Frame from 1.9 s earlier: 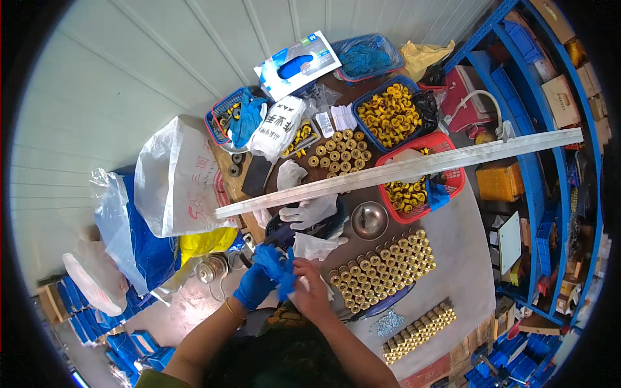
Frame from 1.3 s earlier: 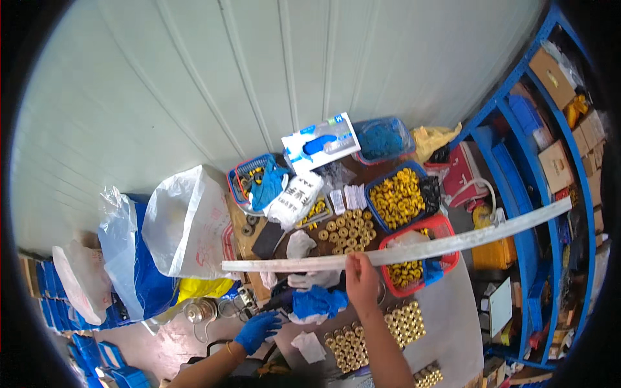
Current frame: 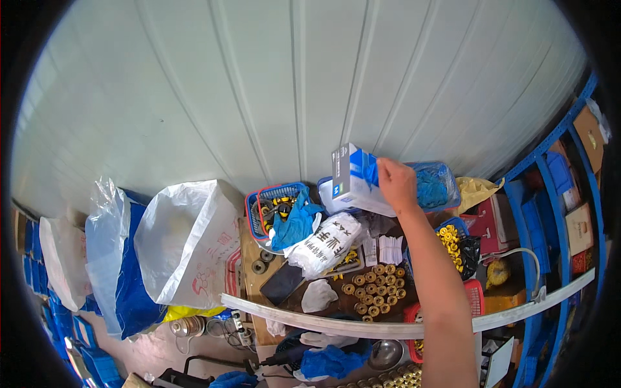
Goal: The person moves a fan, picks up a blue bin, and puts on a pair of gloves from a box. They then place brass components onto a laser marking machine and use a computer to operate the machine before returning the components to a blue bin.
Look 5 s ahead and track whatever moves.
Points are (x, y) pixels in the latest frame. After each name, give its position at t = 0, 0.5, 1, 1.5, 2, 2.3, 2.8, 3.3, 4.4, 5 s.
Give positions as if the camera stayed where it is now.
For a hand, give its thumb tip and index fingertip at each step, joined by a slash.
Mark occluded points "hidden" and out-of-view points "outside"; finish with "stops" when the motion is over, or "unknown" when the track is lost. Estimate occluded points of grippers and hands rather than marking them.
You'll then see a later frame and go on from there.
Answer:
white and blue glove box: (363, 180) (365, 190) (359, 186) (361, 172) (363, 197) (363, 197) (363, 197) (363, 197) (352, 200) (414, 197)
blue nitrile glove: (367, 168) (353, 187) (344, 179) (372, 148) (388, 147) (379, 286) (362, 327) (321, 296) (246, 330) outside
left hand: (242, 376)/(252, 377) (239, 374)/(249, 376) (231, 371)/(237, 370) (228, 368)/(235, 365) (213, 351)/(221, 348) (267, 357)/(267, 323) (322, 327)/(329, 318) (300, 297)/(305, 278) (245, 331)/(250, 314) (433, 385)/outside
right hand: (377, 168)/(378, 169) (351, 188)/(356, 182) (350, 177)/(352, 180) (380, 137)/(381, 140) (433, 149)/(421, 150) (440, 273)/(428, 286) (430, 311)/(418, 309) (308, 317)/(310, 293) (333, 202)/(339, 198) outside

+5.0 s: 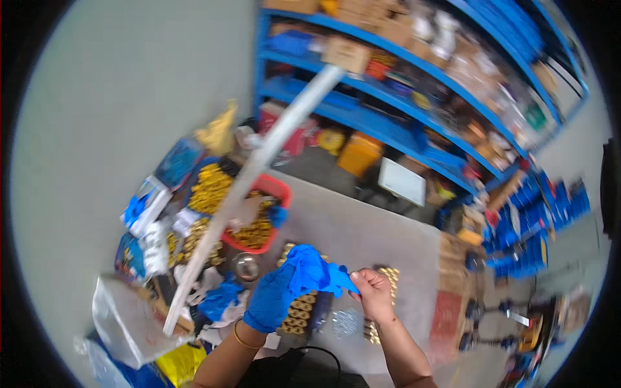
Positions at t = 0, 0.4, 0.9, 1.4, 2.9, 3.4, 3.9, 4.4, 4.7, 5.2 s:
blue nitrile glove: (315, 272) (436, 316) (482, 335) (501, 349) (542, 335) (536, 354) (535, 368) (530, 379) outside outside
left hand: (289, 265)/(297, 266) (435, 311)/(435, 317) (484, 329)/(484, 329) (497, 368)/(499, 369) (542, 334)/(544, 335) (537, 351)/(538, 352) (534, 364)/(535, 365) (527, 377)/(527, 378) outside outside
right hand: (351, 278)/(349, 284) (445, 316)/(446, 312) (488, 336)/(485, 336) (490, 366)/(488, 364) (538, 336)/(540, 334) (532, 353)/(533, 352) (533, 369)/(532, 369) (531, 382)/(532, 380) outside unknown

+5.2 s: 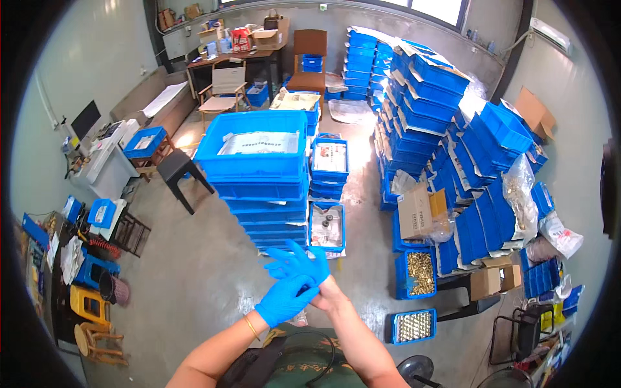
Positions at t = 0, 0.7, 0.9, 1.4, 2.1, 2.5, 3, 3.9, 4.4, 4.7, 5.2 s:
blue nitrile glove: (301, 264) (385, 204) (410, 205) hidden hidden hidden hidden hidden hidden hidden hidden
blue bin lined with newspaper: (330, 157) (330, 157) (330, 157) (330, 157) (330, 157) (330, 157) (330, 157) (356, 179) (387, 196) (403, 227) (406, 284)
left hand: (315, 292)/(314, 290) (396, 242)/(393, 236) (424, 236)/(419, 232) (445, 219)/(444, 211) (424, 186)/(419, 185) (413, 153)/(409, 156) (370, 145)/(370, 149) (353, 198)/(356, 203) (389, 224)/(394, 225) (421, 266)/(415, 265) (444, 327)/(431, 320)
right hand: (307, 253)/(287, 246) (406, 188)/(389, 184) (421, 188)/(396, 184) (426, 191)/(423, 178) (400, 199)/(395, 185) (384, 171)/(382, 164) (342, 141)/(338, 153) (347, 149)/(350, 160) (364, 170)/(369, 177) (370, 194)/(377, 205) (360, 267)/(367, 269)

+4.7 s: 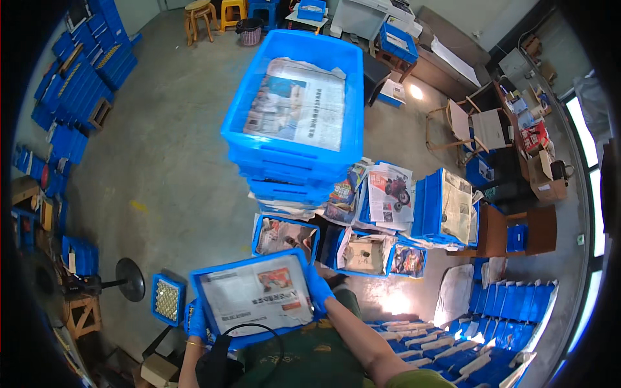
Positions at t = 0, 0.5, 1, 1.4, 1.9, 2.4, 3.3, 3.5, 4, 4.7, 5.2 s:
blue bin lined with newspaper: (258, 298) (175, 267) (138, 149) (193, 74) (280, 17) (340, 4) (394, 15) (396, 20) (395, 25) stops
left hand: (198, 299)/(208, 297) (127, 290)/(143, 287) (102, 174)/(115, 175) (159, 71)/(162, 85) (263, 16)/(258, 29) (326, 4)/(319, 13) (379, 19)/(372, 23) (383, 23)/(378, 27) (381, 29)/(374, 30) (411, 58)/(409, 60) (361, 78)/(359, 85)
right hand: (309, 266)/(298, 274) (208, 226)/(213, 238) (192, 136)/(186, 150) (242, 94)/(233, 105) (316, 43)/(305, 48) (362, 41)/(353, 41) (393, 42)/(387, 43) (392, 48)/(386, 50) (386, 51)/(378, 53) (331, 45)/(327, 49) (287, 47)/(287, 54)

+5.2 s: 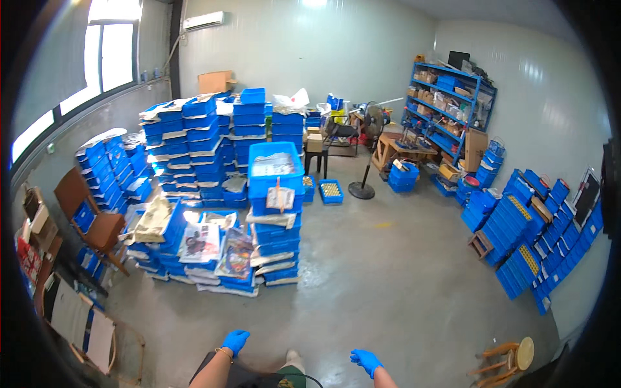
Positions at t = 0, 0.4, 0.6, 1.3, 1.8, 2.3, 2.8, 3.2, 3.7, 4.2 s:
small round metal part: hidden hidden hidden (231, 212) (231, 212) (231, 212) (231, 212) (228, 212) (212, 227) (216, 222)
left hand: (248, 334)/(247, 336) (322, 265)/(320, 269) (339, 239)/(337, 245) (313, 183)/(312, 190) (294, 205)/(296, 210) (282, 204)/(282, 206) (289, 189)/(290, 193) (277, 185)/(278, 187) (264, 191)/(264, 194) (258, 205)/(268, 212)
right hand: (356, 354)/(352, 356) (403, 350)/(402, 356) (420, 304)/(422, 307) (381, 189)/(382, 190) (308, 164)/(306, 166) (255, 182)/(253, 186) (242, 212)/(237, 218) (237, 220)/(233, 224) (216, 241)/(212, 244) (212, 216)/(208, 219)

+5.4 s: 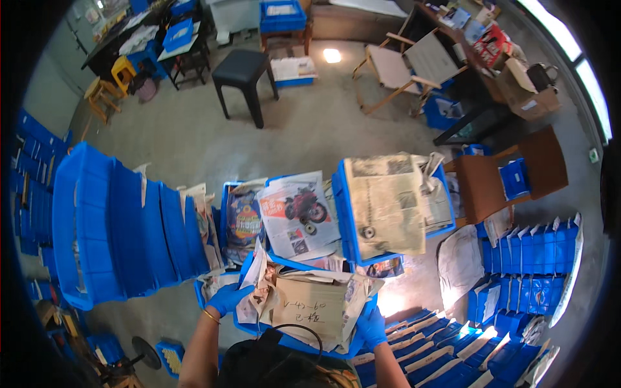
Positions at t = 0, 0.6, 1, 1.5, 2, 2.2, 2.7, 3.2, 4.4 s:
blue bin with handwritten cardboard: (306, 306) (379, 228) (387, 215) (387, 215) (387, 215) (387, 215) (387, 215) (387, 215) hidden
blue bin covered with phone-ad newspaper: hidden (303, 287) (303, 287) (303, 287) (312, 290) (306, 293) (291, 342) (210, 368) (104, 202)
left hand: (252, 285)/(243, 284) (310, 221)/(306, 214) (276, 264)/(274, 258) (284, 302)/(271, 301) (294, 299)/(286, 296) (285, 304)/(280, 306) (264, 339)/(252, 340) (198, 361)/(204, 360) (104, 226)/(108, 229)
right hand: (356, 313)/(363, 307) (416, 219)/(419, 218) (446, 233)/(440, 230) (360, 277)/(362, 271) (354, 283)/(363, 277) (351, 290)/(354, 288) (351, 336)/(357, 329) (263, 335)/(285, 322) (139, 207)/(149, 204)

